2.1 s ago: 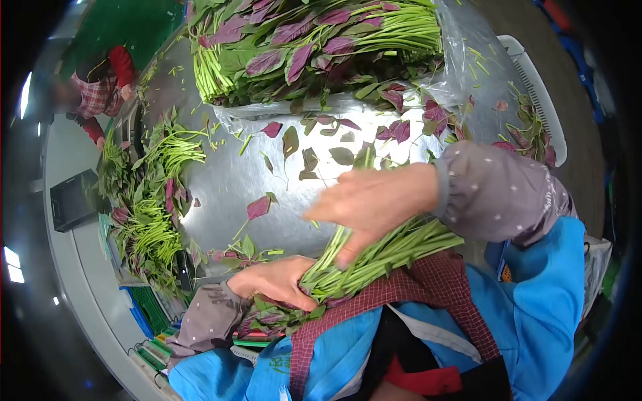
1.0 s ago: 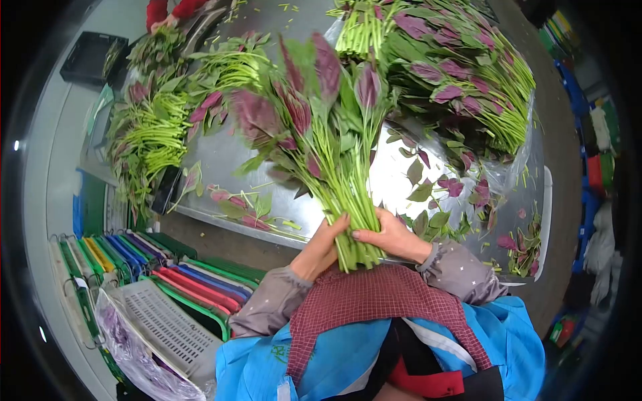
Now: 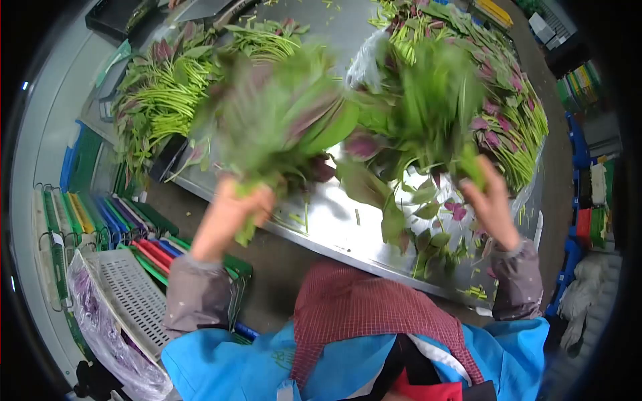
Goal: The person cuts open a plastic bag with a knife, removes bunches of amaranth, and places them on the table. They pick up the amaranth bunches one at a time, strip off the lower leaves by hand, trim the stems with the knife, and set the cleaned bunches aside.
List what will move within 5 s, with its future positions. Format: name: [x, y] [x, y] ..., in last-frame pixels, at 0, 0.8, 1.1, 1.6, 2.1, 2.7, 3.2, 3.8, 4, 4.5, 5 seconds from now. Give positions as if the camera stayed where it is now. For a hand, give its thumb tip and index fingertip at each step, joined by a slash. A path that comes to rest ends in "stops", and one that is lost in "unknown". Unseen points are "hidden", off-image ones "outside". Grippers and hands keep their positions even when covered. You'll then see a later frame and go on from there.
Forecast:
amaranth bunch: [276, 130] [237, 104] [333, 190] [344, 194] [347, 191] [341, 187] [341, 184] [339, 194] [332, 185] [348, 146] [384, 198]
left hand: [271, 188]/[276, 190] [270, 151]/[279, 148] [344, 235]/[348, 235] [364, 240]/[371, 243] [372, 241]/[380, 234] [373, 241]/[374, 232] [367, 241]/[374, 235] [374, 254]/[373, 236] [371, 248]/[372, 232] [360, 233]/[357, 204] [366, 237]/[368, 234]
right hand: [456, 185]/[458, 166] [437, 139]/[426, 147] [376, 231]/[366, 233] [382, 238]/[372, 250] [377, 236]/[371, 267] [414, 223]/[420, 224] [402, 243]/[404, 247] [363, 206]/[366, 204] [375, 224]/[377, 228] [366, 236]/[371, 202] [376, 230]/[371, 224]

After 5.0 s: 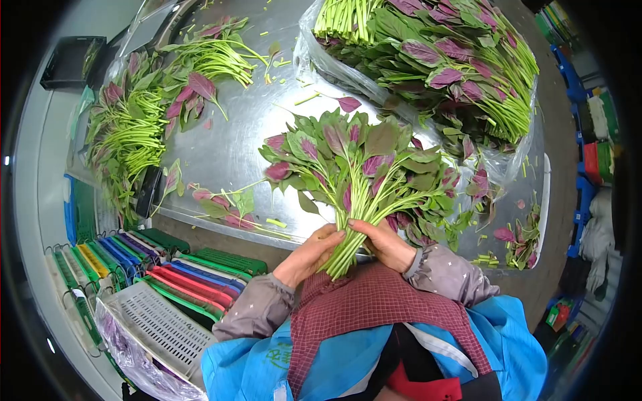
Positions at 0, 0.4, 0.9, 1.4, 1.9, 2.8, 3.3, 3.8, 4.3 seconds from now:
amaranth bunch: [356, 185] [355, 158] [344, 170] [351, 174] [356, 171] [364, 177] [367, 177] [361, 181] [360, 178]
left hand: [343, 233]/[347, 227] [364, 247]/[370, 219] [368, 236]/[369, 219] [372, 242]/[372, 227] [374, 239]/[371, 228] [388, 241]/[378, 215] [376, 224]/[391, 221] [373, 228]/[380, 227] [389, 232]/[390, 223]
right hand: [351, 224]/[348, 216] [352, 219]/[346, 204] [375, 191]/[380, 174] [386, 217]/[389, 217] [403, 233]/[399, 200] [378, 242]/[377, 232] [391, 226]/[395, 208] [380, 204]/[369, 209] [384, 211]/[400, 212]

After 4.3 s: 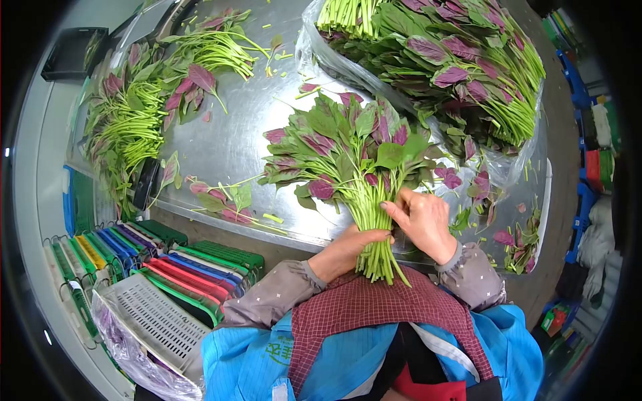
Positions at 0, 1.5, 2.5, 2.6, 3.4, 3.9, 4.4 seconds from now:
amaranth bunch: [359, 175] [357, 171] [357, 170] [357, 165] [345, 165] [354, 170] [350, 172]
left hand: [387, 232]/[389, 223] [389, 238]/[394, 228] [386, 224]/[396, 204] [389, 221]/[396, 196] [393, 223]/[388, 190] [395, 229]/[394, 205] [392, 230]/[393, 215]
right hand: [383, 211]/[399, 212] [388, 216]/[382, 208] [499, 208]/[498, 188] [465, 204]/[465, 178] [371, 192]/[377, 178] [386, 208]/[392, 203] [379, 236]/[384, 227]

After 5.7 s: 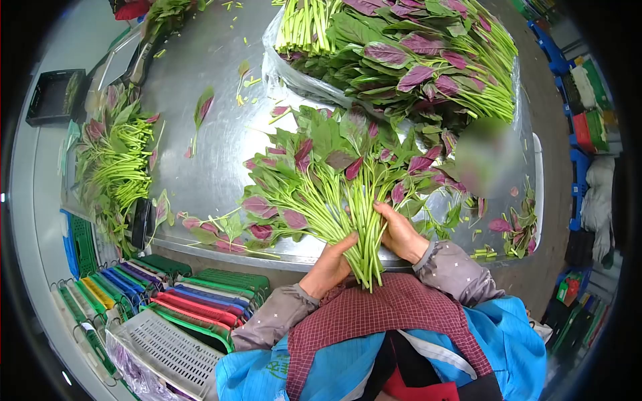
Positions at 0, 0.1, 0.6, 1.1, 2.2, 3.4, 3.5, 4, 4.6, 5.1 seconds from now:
amaranth bunch: [346, 190] [342, 190] [334, 181] [338, 188] [376, 192] [268, 161] [270, 160] [252, 171] [248, 200] [238, 135]
left hand: [354, 234]/[364, 226] [368, 237]/[372, 223] [362, 232]/[360, 217] [361, 242]/[362, 223] [369, 248]/[369, 230] [316, 241]/[327, 231] [319, 243]/[329, 226] [318, 226]/[338, 216] [316, 249]/[325, 243] [273, 203]/[276, 187]
right hand: [376, 201]/[357, 204] [373, 205]/[359, 208] [373, 204]/[366, 202] [374, 206]/[364, 200] [391, 204]/[367, 206] [359, 254]/[356, 238] [342, 235]/[341, 215] [358, 218]/[354, 219] [377, 110]/[379, 102] [300, 237]/[298, 204]

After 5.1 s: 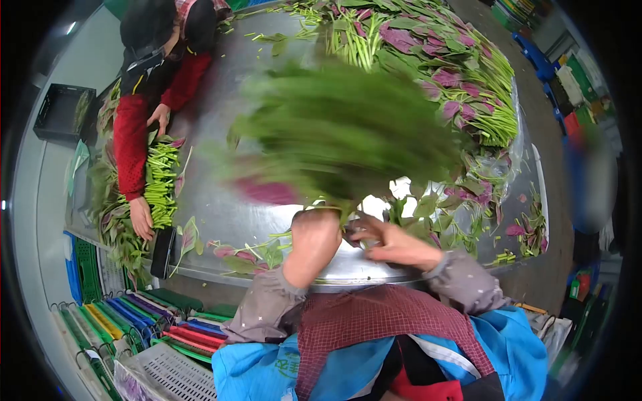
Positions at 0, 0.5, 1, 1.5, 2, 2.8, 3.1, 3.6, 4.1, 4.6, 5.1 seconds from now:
amaranth bunch: [341, 145] [375, 207] [375, 205] [373, 193] [141, 86] [171, 155] stops
amaranth bunch: hidden hidden hidden hidden hidden [469, 107] [467, 109] [469, 112] [457, 122] [447, 136] [401, 146]
left hand: [330, 224]/[333, 208] [357, 249]/[345, 236] [382, 263]/[381, 250] [363, 256]/[365, 246] [169, 107]/[170, 111] [191, 152]/[191, 160] [213, 164]/[211, 161] [319, 172]/[319, 162] [482, 147]/[481, 145] [477, 154]/[478, 153] [404, 199]/[429, 190]
right hand: [364, 252]/[354, 223] [368, 237]/[355, 235] [374, 240]/[364, 240] [370, 253]/[362, 243] [374, 241]/[367, 231] [493, 134]/[504, 99] [496, 132]/[499, 109] [504, 133]/[506, 106] [486, 173]/[500, 150] [495, 170]/[494, 167] [495, 135]/[501, 116]

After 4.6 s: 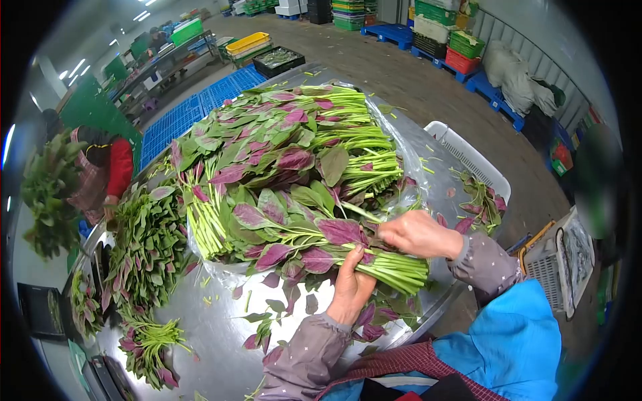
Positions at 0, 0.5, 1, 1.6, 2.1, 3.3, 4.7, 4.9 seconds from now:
amaranth bunch: [321, 246] [270, 314] [237, 352] [279, 330] [250, 334] [212, 395] [296, 352] [297, 354]
left hand: [356, 243]/[361, 233] [280, 371]/[303, 346] [294, 364]/[283, 352] [326, 350]/[339, 335] [262, 336]/[244, 312] [210, 388]/[194, 364] [326, 323]/[314, 309] [327, 324]/[313, 309]
right hand: [384, 241]/[384, 233] [374, 187]/[369, 165] [314, 378]/[304, 354] [331, 370]/[328, 367] [390, 309]/[389, 306] [392, 253]/[398, 235] [357, 333]/[358, 316] [352, 318]/[357, 307]

